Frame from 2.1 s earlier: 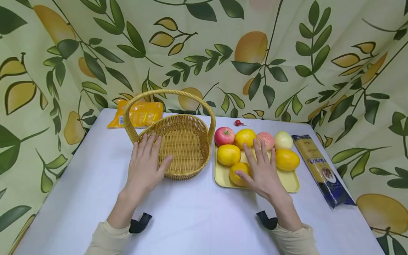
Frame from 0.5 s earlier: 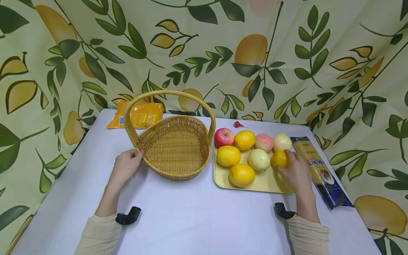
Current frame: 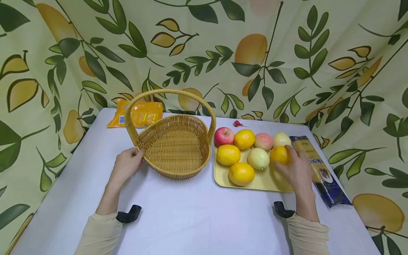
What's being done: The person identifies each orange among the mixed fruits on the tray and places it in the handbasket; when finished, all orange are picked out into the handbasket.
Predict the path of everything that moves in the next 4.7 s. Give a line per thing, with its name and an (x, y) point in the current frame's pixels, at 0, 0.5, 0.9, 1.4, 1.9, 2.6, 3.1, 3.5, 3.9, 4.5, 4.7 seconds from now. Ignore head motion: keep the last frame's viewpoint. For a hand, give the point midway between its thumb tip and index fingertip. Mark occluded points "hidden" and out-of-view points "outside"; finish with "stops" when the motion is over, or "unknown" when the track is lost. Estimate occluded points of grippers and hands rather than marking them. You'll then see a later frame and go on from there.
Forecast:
orange: (281, 157) (269, 143) (236, 143) (196, 150) (187, 154) (188, 159) (189, 160) stops
right hand: (285, 154) (273, 143) (236, 144) (194, 150) (183, 153) (185, 159) (185, 159) (197, 144) (243, 122) (244, 135) (243, 137)

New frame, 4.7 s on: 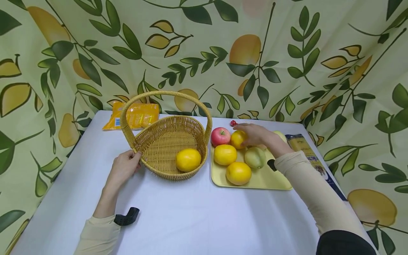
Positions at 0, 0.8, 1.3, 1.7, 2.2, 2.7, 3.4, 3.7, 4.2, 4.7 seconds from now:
orange: (241, 140) (241, 138) (240, 129) (232, 122) (191, 132) (154, 148) (156, 153) (159, 156) (160, 158) (157, 155)
right hand: (239, 137) (242, 135) (242, 128) (235, 123) (194, 133) (154, 148) (156, 153) (158, 157) stops

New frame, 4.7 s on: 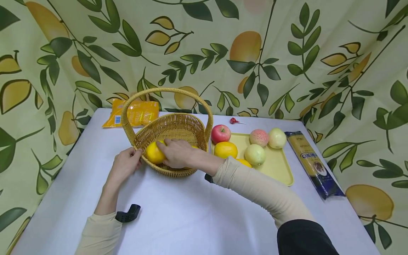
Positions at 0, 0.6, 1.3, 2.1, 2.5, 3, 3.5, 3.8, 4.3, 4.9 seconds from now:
orange: (157, 152) (153, 146) (151, 143) stops
orange: (226, 152) (226, 152) (226, 152) (225, 152) (225, 152) (225, 148) (229, 134) (210, 136) (174, 135) (178, 131)
right hand: (160, 152) (163, 149) (225, 142) (225, 152) (225, 152) (225, 150) (229, 134) (211, 137) (174, 135) (178, 129)

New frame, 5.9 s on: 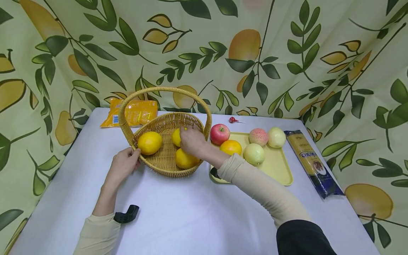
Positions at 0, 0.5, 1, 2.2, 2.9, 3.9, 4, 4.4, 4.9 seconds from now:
orange: (231, 149) (231, 149) (231, 149) (230, 151) (229, 146) (176, 140) (171, 143) (160, 154) (163, 158)
right hand: (182, 134) (175, 134) (210, 130) (231, 153) (231, 147) (176, 143) (169, 146) (157, 158) (160, 158)

